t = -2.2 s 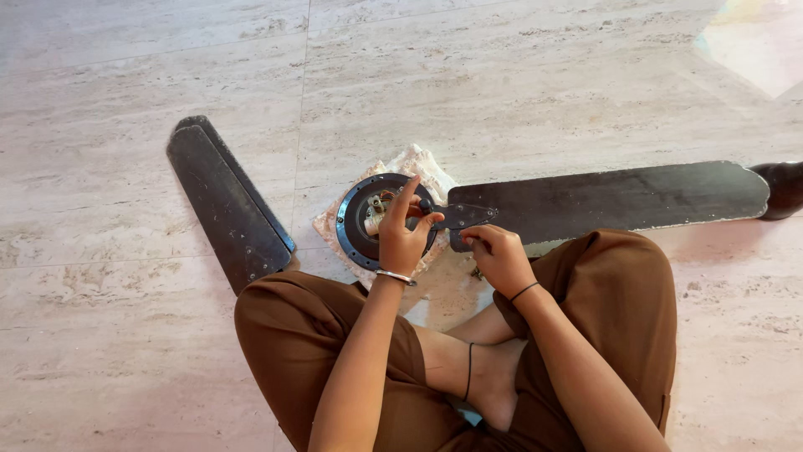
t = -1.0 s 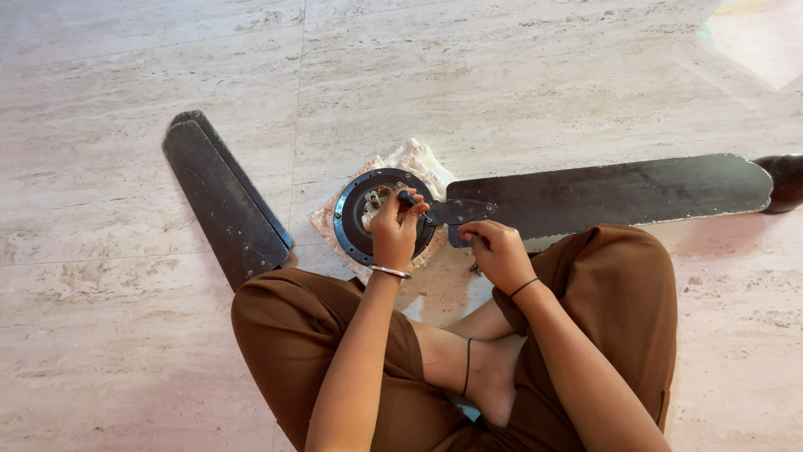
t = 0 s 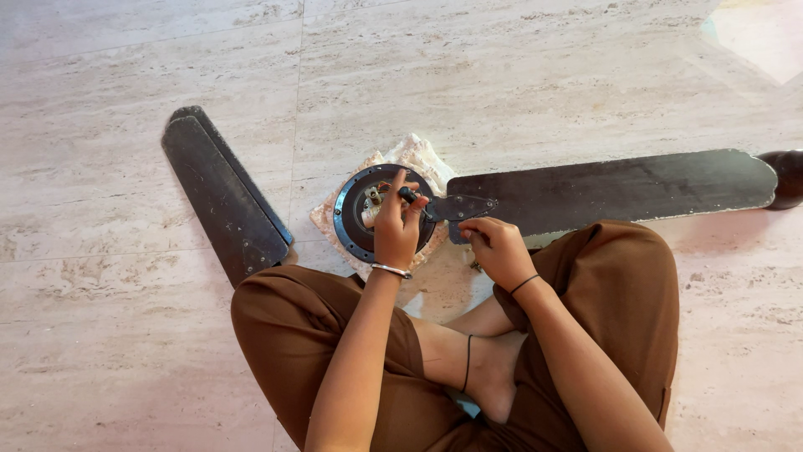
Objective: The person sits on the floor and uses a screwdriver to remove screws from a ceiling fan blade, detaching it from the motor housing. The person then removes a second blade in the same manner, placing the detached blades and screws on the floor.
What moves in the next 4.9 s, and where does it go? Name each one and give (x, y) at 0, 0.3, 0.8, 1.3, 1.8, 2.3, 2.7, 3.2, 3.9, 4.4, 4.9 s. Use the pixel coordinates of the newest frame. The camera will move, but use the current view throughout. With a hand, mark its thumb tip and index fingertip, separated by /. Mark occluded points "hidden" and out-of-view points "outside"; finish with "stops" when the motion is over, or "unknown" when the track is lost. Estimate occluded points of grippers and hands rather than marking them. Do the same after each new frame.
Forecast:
left hand: (427, 198)/(403, 168) (410, 196)/(389, 163) (421, 198)/(418, 176) (409, 197)/(413, 173) (413, 196)/(411, 175) (424, 201)/(421, 178) (425, 204)/(420, 178) (412, 207)/(420, 175) (421, 203)/(419, 175) (415, 205)/(413, 172) (419, 206)/(412, 171)

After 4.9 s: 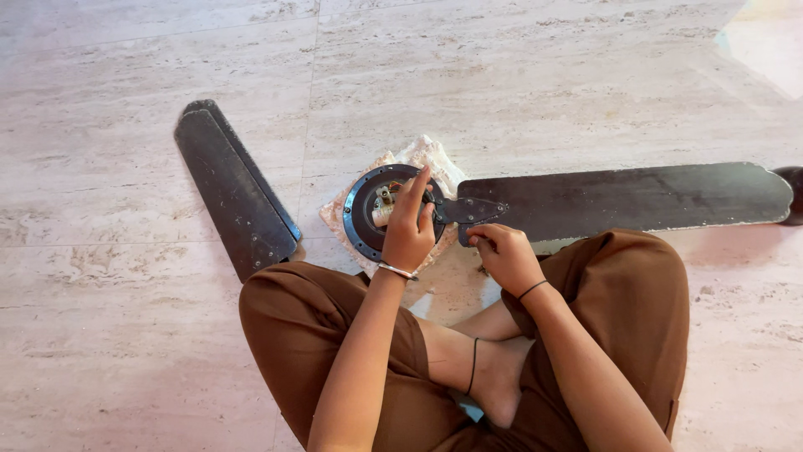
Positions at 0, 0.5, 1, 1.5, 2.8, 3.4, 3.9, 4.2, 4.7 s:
left hand: (432, 206)/(427, 171) (431, 207)/(428, 171) (430, 210)/(429, 173) (443, 208)/(433, 176) (440, 212)/(433, 183) (431, 205)/(421, 177) (421, 193)/(415, 172) (424, 194)/(411, 170) (423, 189)/(405, 171)

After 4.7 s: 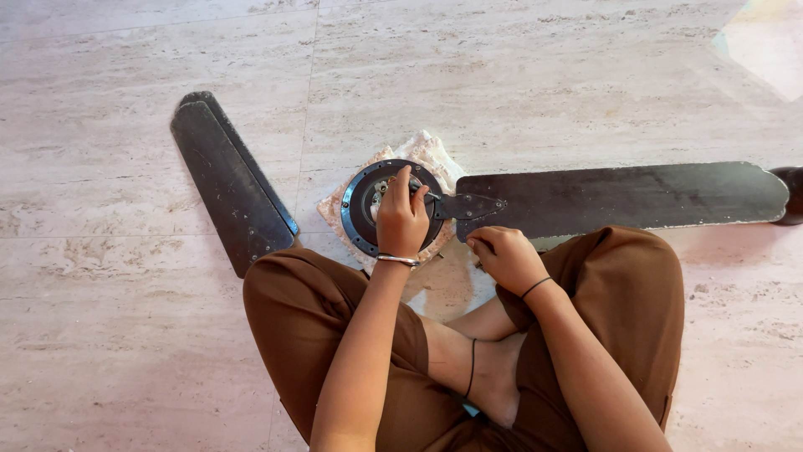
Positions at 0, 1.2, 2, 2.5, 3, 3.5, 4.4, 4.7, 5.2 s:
left hand: (424, 185)/(406, 167) (420, 182)/(398, 169) (429, 200)/(434, 199) (421, 195)/(413, 190) (419, 193)/(407, 190) (423, 199)/(412, 194) (449, 177)/(436, 190) (456, 170)/(439, 183) (452, 161)/(439, 186)

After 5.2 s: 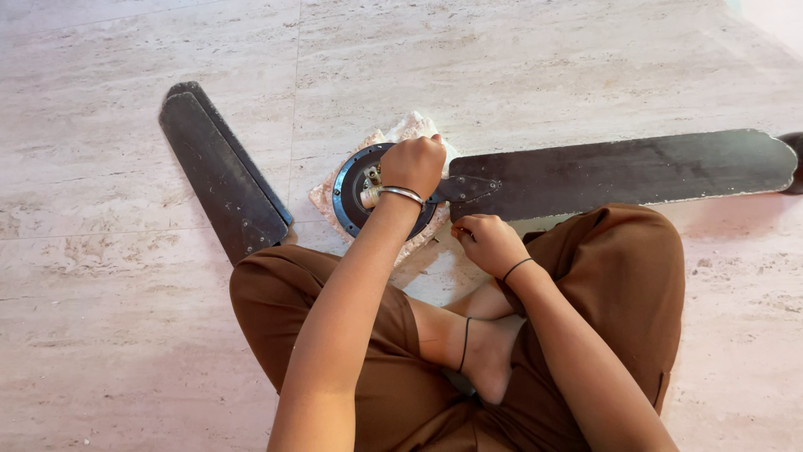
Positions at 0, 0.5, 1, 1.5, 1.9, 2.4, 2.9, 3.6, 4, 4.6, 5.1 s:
small black-handled screwdriver: hidden hidden hidden hidden (431, 185) (409, 177) (422, 185) hidden hidden hidden hidden
left hand: (439, 141)/(427, 168) (423, 134)/(419, 156) (414, 141)/(415, 144) (434, 141)/(423, 153) (445, 153)/(423, 168) (392, 185)/(387, 174) (417, 183)/(396, 187) (412, 188)/(405, 190) (420, 176)/(412, 182) (423, 165)/(418, 168) (425, 160)/(422, 165)

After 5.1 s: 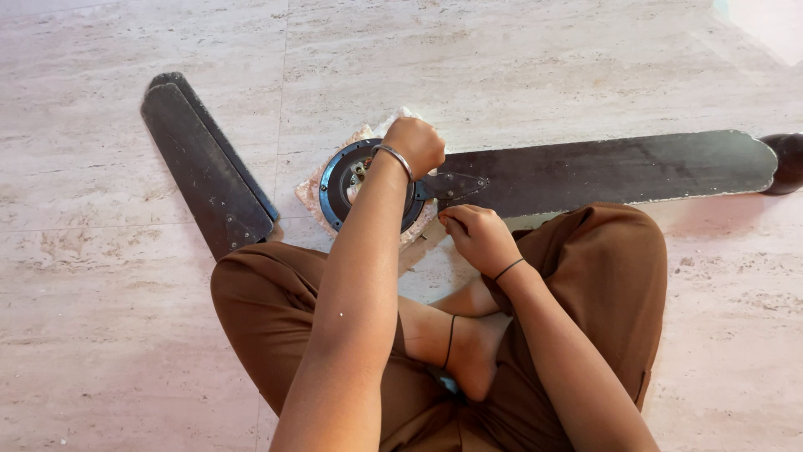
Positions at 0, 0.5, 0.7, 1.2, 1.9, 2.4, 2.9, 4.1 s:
left hand: (422, 153)/(419, 158) (432, 145)/(429, 152) (432, 149)/(429, 154) (427, 141)/(424, 145) (428, 153)/(423, 147) (392, 161)/(392, 167) (401, 157)/(398, 162) (430, 138)/(413, 151)

